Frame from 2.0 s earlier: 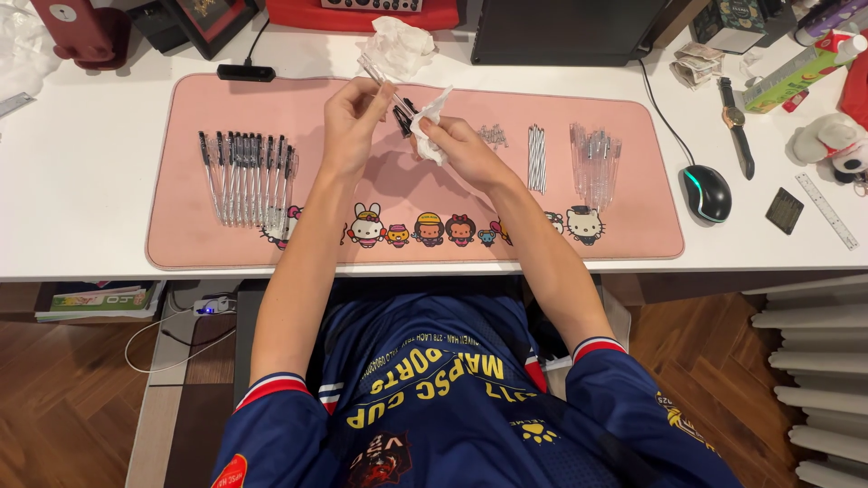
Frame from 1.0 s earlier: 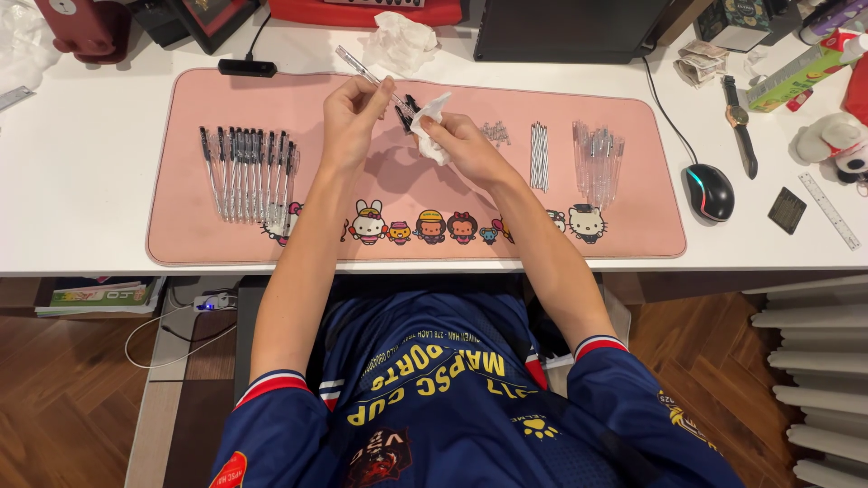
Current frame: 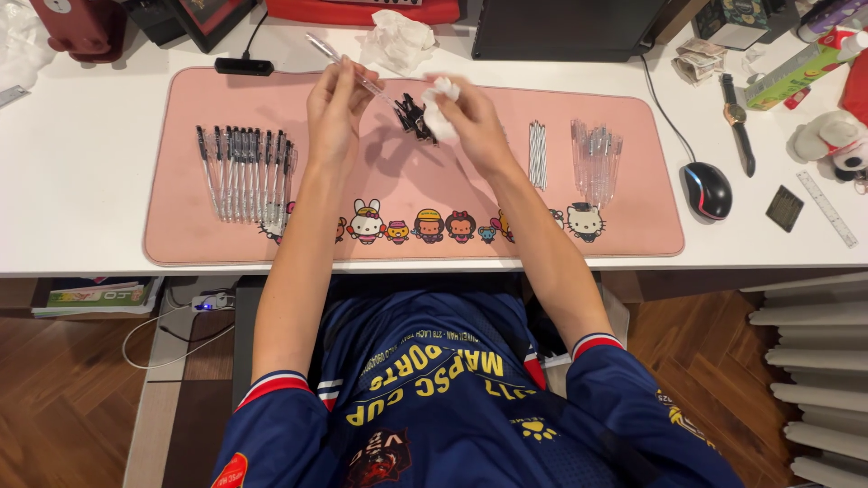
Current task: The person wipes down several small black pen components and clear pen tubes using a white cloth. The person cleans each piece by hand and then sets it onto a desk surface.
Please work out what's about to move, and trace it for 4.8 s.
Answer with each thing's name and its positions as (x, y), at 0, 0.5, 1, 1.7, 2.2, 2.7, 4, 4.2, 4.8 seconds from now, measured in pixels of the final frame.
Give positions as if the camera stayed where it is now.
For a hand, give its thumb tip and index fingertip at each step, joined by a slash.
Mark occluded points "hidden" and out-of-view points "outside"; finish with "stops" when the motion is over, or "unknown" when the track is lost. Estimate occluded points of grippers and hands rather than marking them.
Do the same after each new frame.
clear pen tube: (353, 72) (363, 73) (362, 56) (365, 69) (366, 74) (404, 56) (419, 111) stops
small crumpled white cloth: (439, 108) (437, 19) (450, 42) stops
tiny clear pen end plug: hidden hidden hidden hidden hidden (492, 101) (464, 102) (463, 106) (456, 99)
left hand: (347, 63)/(362, 75) (361, 73)/(387, 62) (359, 71)/(386, 72) (357, 67)/(387, 86) (359, 69)/(386, 87) (403, 68)/(403, 96) (416, 112)/(415, 112) (420, 117)/(419, 116) (419, 107)/(419, 119)
right hand: (438, 96)/(426, 79) (441, 36)/(473, 2) (505, 84)/(503, 90) (519, 127)/(527, 142) (506, 117)/(535, 124) (494, 87)/(504, 97) (470, 103)/(463, 98) (466, 105)/(458, 99) (465, 102)/(449, 89)

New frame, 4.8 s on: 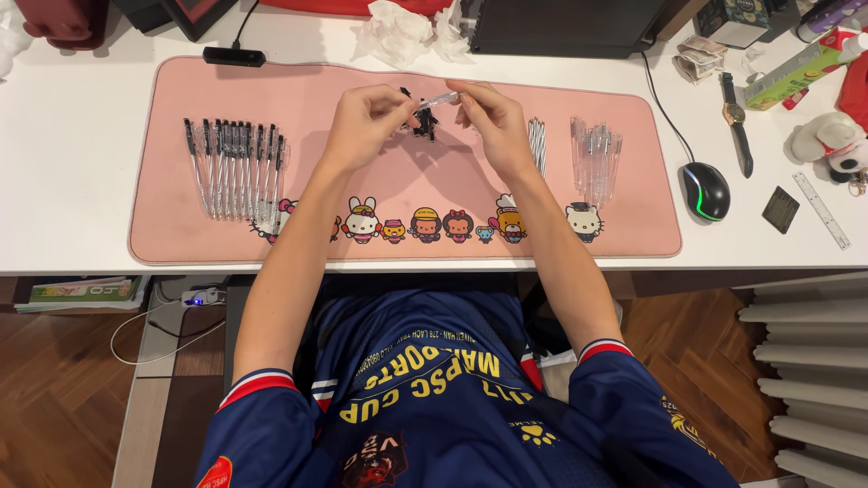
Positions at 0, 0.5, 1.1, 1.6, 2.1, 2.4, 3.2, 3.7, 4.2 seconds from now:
clear pen tube: (418, 108) (418, 106) (433, 99) (434, 107) (434, 110) (436, 107) (408, 48) (413, 40) (409, 32)
left hand: (417, 102)/(417, 114) (418, 103)/(417, 118) (414, 106)/(414, 111) (416, 117)/(419, 122) (421, 118)/(422, 123) (421, 117)/(421, 121) (388, 78)/(392, 81) stops
right hand: (464, 97)/(448, 83) (438, 119)/(448, 63) (486, 81)/(477, 77) (477, 86)/(465, 78) (475, 87)/(466, 81) (480, 85)/(472, 78) (495, 79)/(485, 83) (521, 70)/(506, 78) (521, 72)/(503, 82)

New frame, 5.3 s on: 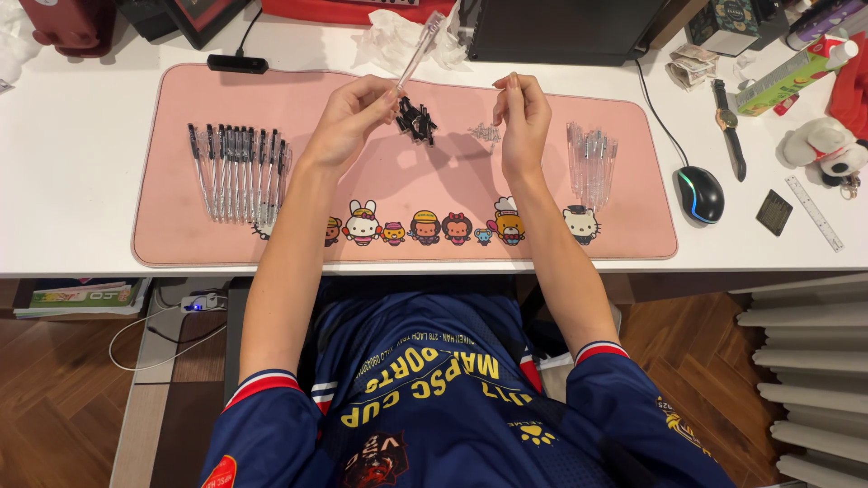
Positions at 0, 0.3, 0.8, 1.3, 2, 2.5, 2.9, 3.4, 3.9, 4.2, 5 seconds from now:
clear pen tube: (415, 57) (417, 55) (408, 47) (409, 52) (417, 55) (434, 168) (429, 183) stops
larger crumpled white cloth: (392, 41) (392, 41) (392, 41) (392, 41) (392, 41) (392, 41) (392, 41) (392, 41) (392, 39) (393, 41) (443, 34)
thin white pen refill: hidden hidden hidden hidden hidden hidden (560, 116) (439, 104) (359, 30) (364, 28) (396, 31)
left hand: (395, 99)/(400, 90) (397, 102)/(400, 94) (395, 99)/(399, 92) (395, 99)/(398, 90) (401, 102)/(403, 98) (406, 176)/(411, 169) (411, 185)/(406, 182) (437, 119)/(437, 130) (368, 64)/(378, 79) (371, 66)/(380, 81) (403, 72)/(412, 84)
right hand: (514, 79)/(497, 91) (507, 80)/(496, 90) (555, 55)/(543, 57) (569, 143)/(557, 153) (557, 149)/(560, 149) (538, 149)/(557, 146) (570, 119)/(571, 132) (449, 79)/(449, 83) (411, 50)/(414, 12) (410, 19)/(410, 21) (466, 28)/(460, 21)

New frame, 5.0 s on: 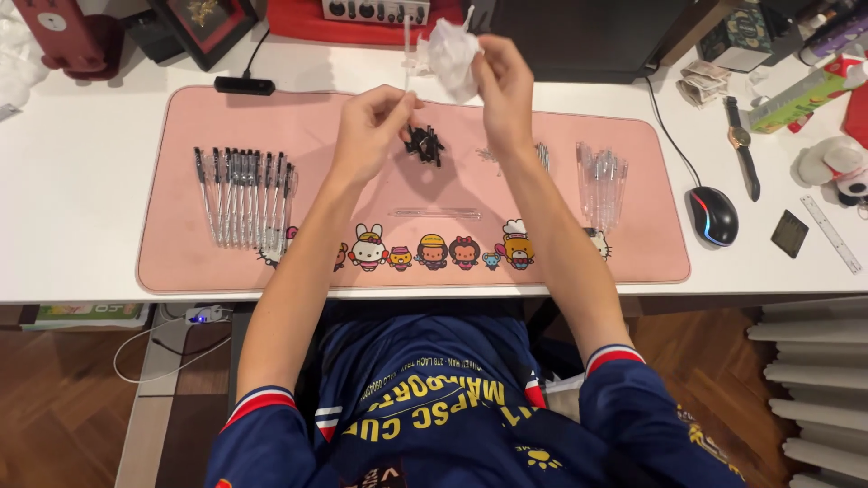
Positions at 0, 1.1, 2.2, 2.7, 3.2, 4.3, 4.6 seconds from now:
larger crumpled white cloth: (454, 60) (440, 111) (459, 95) (521, 69) (439, 109) (431, 99) (429, 101)
thin white pen refill: (407, 57) (464, 90) (456, 115) (455, 99) (454, 82) (453, 58) (464, 82)
left hand: (414, 97)/(422, 109) (439, 132)/(445, 134) (441, 129)/(450, 139) (429, 120)/(439, 128) (427, 127)/(439, 123) (424, 123)/(435, 127) (433, 131)/(441, 136)
right hand: (478, 53)/(472, 45) (458, 93)/(443, 104) (477, 90)/(466, 96) (545, 69)/(535, 59) (446, 107)/(448, 91) (441, 122)/(440, 74) (443, 116)/(430, 111)

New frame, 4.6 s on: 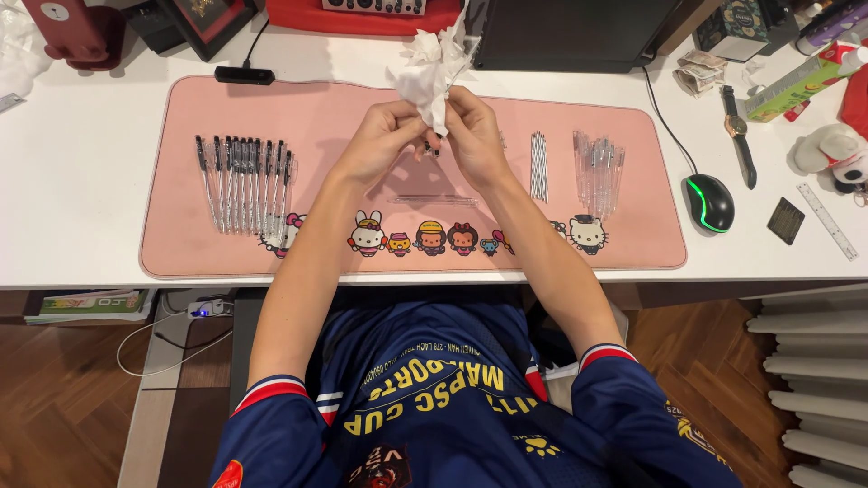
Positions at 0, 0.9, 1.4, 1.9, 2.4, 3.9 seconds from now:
larger crumpled white cloth: (426, 89) (433, 88) (423, 132) (417, 151) (420, 147) (424, 27)
thin white pen refill: (460, 70) (462, 73) (405, 100) (403, 94) (405, 90) (375, 80)
left hand: (430, 120)/(438, 125) (437, 119)/(448, 124) (399, 84)/(420, 83) (402, 86)/(409, 92) (413, 96)/(415, 107) (372, 71)/(378, 81)
right hand: (439, 104)/(427, 100) (446, 97)/(435, 106) (425, 122)/(415, 127) (420, 132)/(409, 145) (423, 129)/(412, 142) (442, 24)/(441, 13)

